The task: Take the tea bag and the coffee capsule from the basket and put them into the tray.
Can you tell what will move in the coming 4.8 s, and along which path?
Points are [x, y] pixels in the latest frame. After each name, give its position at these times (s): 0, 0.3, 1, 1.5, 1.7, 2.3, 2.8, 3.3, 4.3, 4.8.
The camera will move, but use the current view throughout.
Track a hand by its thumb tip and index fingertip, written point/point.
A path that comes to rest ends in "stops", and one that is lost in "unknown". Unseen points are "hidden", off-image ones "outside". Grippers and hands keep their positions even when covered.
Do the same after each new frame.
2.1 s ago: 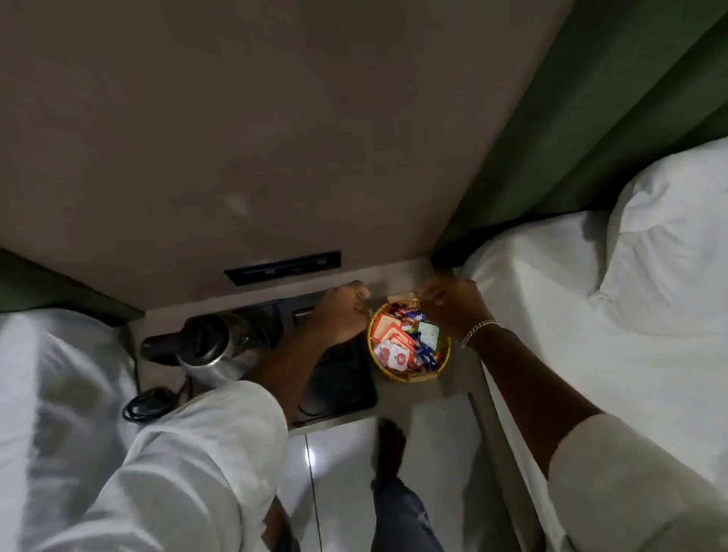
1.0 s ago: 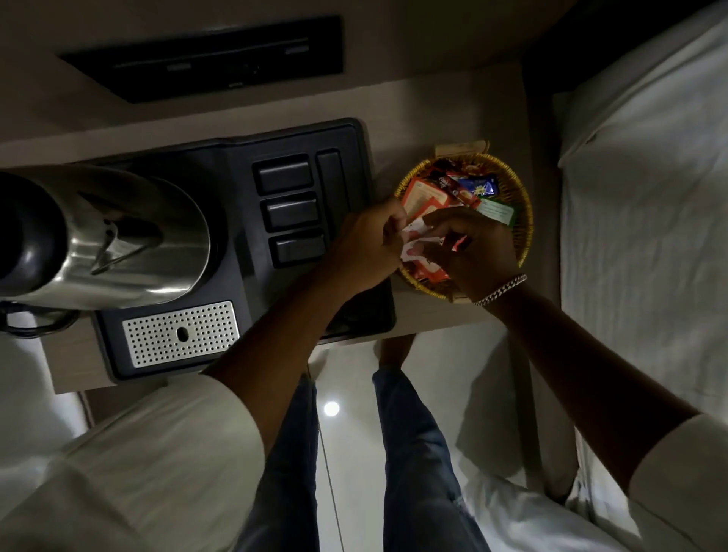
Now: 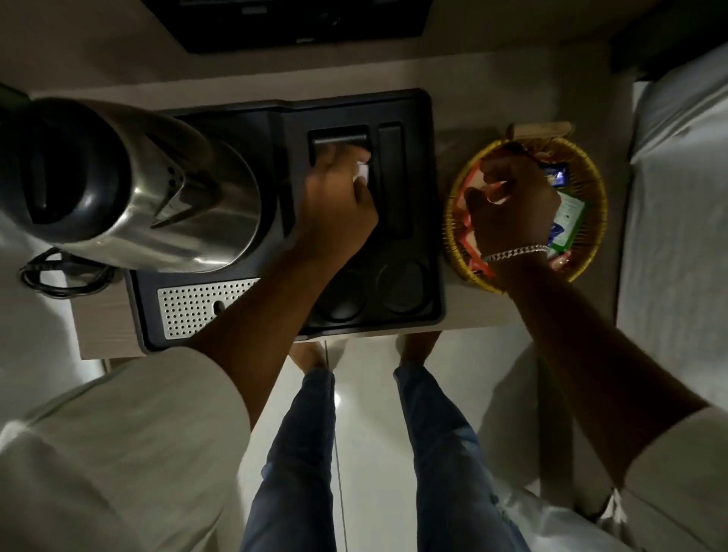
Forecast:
white sachets with red logo: [361, 173] [383, 149] stops
orange Classic Assam tea bags: [472, 233] [473, 191] [561, 190] [442, 101] [404, 103] [376, 99] stops
red coffee stick sachet: [701, 162] [701, 162] [701, 162] [701, 162] [701, 162] [701, 162] [582, 146] [568, 181] [434, 139] [434, 139]
red coffee stick sachet: hidden hidden hidden hidden hidden hidden hidden [583, 158] [488, 178] [451, 226]
left hand: [356, 180]/[368, 159] [467, 189]/[471, 156] [555, 196]/[542, 162] [422, 78]/[420, 65] [369, 81]/[367, 84] [448, 156]/[464, 140] [547, 166]/[538, 137] [520, 161]/[505, 140] [510, 154]/[503, 166] [465, 201]/[453, 219]
right hand: [474, 191]/[487, 170] [468, 210]/[505, 165] [604, 197]/[600, 206] [478, 106]/[478, 119] [436, 116]/[438, 115] [528, 161]/[530, 159] [549, 188]/[540, 179] [659, 161]/[653, 140] [524, 188]/[531, 177] [472, 238]/[475, 228]

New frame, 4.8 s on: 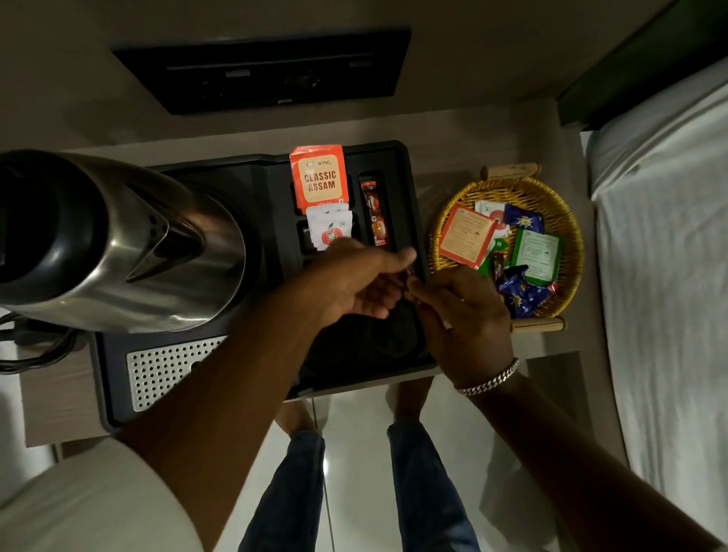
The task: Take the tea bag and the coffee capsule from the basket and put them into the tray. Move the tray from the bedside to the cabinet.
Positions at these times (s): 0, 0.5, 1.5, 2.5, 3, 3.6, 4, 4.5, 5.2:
white sachets with red logo: [330, 226] [330, 226] [330, 226] [330, 226] [330, 226] [330, 226] [330, 226] [330, 226] [341, 318]
orange Classic Assam tea bags: [320, 178] [320, 178] [320, 178] [320, 178] [320, 178] [320, 178] [320, 178] [320, 178] [338, 274]
red coffee stick sachet: [374, 211] [374, 211] [374, 211] [374, 211] [374, 211] [374, 211] [374, 211] [374, 211] [334, 319]
red coffee stick sachet: [408, 280] [377, 248] [426, 229] [426, 229] [426, 229] [426, 229] [426, 229] [426, 229] [411, 323]
blue sachet with sun logo: [515, 289] [515, 289] [480, 267] [468, 268] [388, 270] [351, 273] [346, 302] [346, 302] [347, 359]
blue sachet with sun logo: [531, 299] [531, 299] [506, 277] [536, 271] [439, 267] [363, 266] hidden hidden hidden
black compartment tray: [264, 279] [264, 279] [264, 279] [264, 279] [264, 279] [264, 279] [264, 279] [322, 256] [302, 375]
steel electric kettle: [114, 241] [114, 241] [114, 241] [114, 241] [114, 241] [114, 241] [114, 241] [114, 241] [193, 335]
left hand: [411, 257]/[402, 275] [369, 235]/[372, 230] [482, 277]/[481, 237] [461, 259]/[475, 258] [370, 273]/[379, 273] [326, 268]/[323, 271] [222, 373]/[227, 370] [133, 298]/[141, 311] [108, 417]/[134, 447]
right hand: [422, 290]/[423, 281] [392, 270]/[390, 261] [496, 289]/[521, 264] [544, 288]/[550, 265] [432, 279]/[435, 269] [358, 270]/[366, 249] [421, 333]/[426, 326] [449, 270]/[469, 273] [420, 363]/[433, 369]

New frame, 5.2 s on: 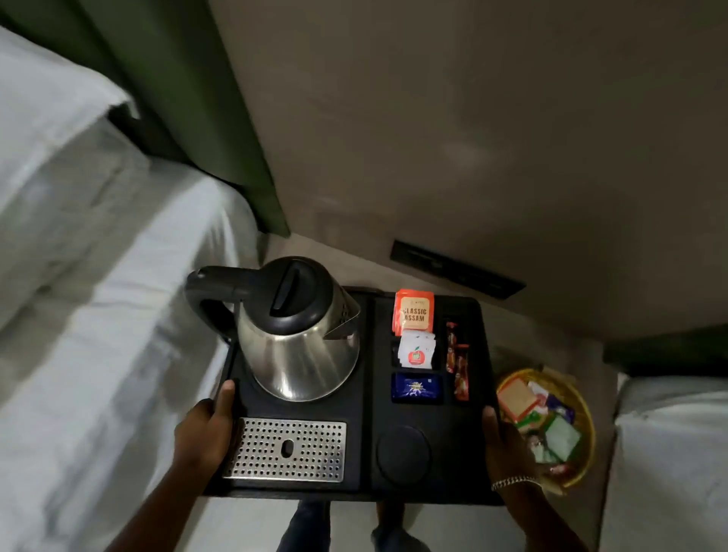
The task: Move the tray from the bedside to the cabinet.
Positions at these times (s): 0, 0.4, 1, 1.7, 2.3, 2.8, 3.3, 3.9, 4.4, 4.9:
white sachets with red logo: [416, 349] [414, 280] outside hidden hidden hidden hidden hidden hidden hidden
orange Classic Assam tea bags: [414, 312] [395, 226] outside hidden hidden hidden hidden hidden hidden hidden
red coffee stick sachet: [452, 346] [459, 257] outside hidden hidden hidden hidden hidden hidden hidden
red coffee stick sachet: [462, 372] [483, 294] outside hidden hidden hidden hidden hidden hidden hidden
blue sachet with sun logo: [416, 387] [439, 346] hidden hidden hidden hidden hidden hidden hidden hidden
black compartment tray: [358, 393] [349, 355] outside hidden hidden hidden hidden hidden hidden hidden
steel electric kettle: [296, 330] [213, 301] hidden hidden hidden hidden hidden hidden hidden hidden
left hand: [225, 379]/[229, 412] [67, 480]/[127, 523] unknown
right hand: [489, 405]/[493, 415] [569, 355]/[551, 367] unknown

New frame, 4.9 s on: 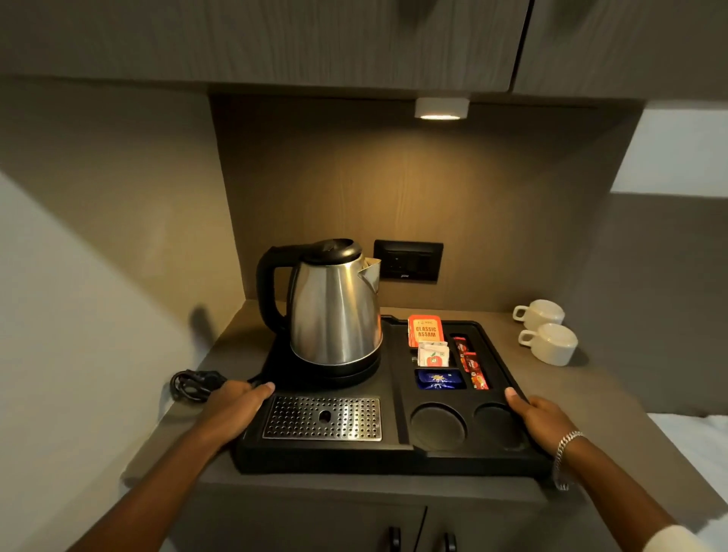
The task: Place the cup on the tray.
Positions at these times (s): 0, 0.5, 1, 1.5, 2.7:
white sachets with red logo: [433, 354] [392, 402] [392, 402] [392, 402] hidden
orange Classic Assam tea bags: [425, 330] [396, 374] stops
red coffee stick sachet: [463, 352] [427, 407] [427, 407] [427, 407] hidden
red coffee stick sachet: [475, 371] [428, 430] [428, 430] [428, 430] hidden
blue sachet with sun logo: [439, 379] [386, 428] [386, 428] [386, 428] hidden
black compartment tray: [389, 389] [395, 365] [326, 426] stops
steel electric kettle: [334, 307] [309, 317] stops
white ceramic cup: [553, 344] [553, 344] [553, 344] [553, 344] [459, 326]
white ceramic cup: [544, 315] [544, 315] [544, 315] [544, 315] [512, 307]
left hand: [269, 382]/[260, 415] [290, 345]/[281, 358] [358, 412]/[354, 413] [540, 463]/[533, 424] [532, 342]/[494, 307]
right hand: [504, 385]/[505, 412] [518, 374]/[528, 395] [493, 432]/[497, 442] [589, 447]/[593, 447] [551, 316]/[552, 284]

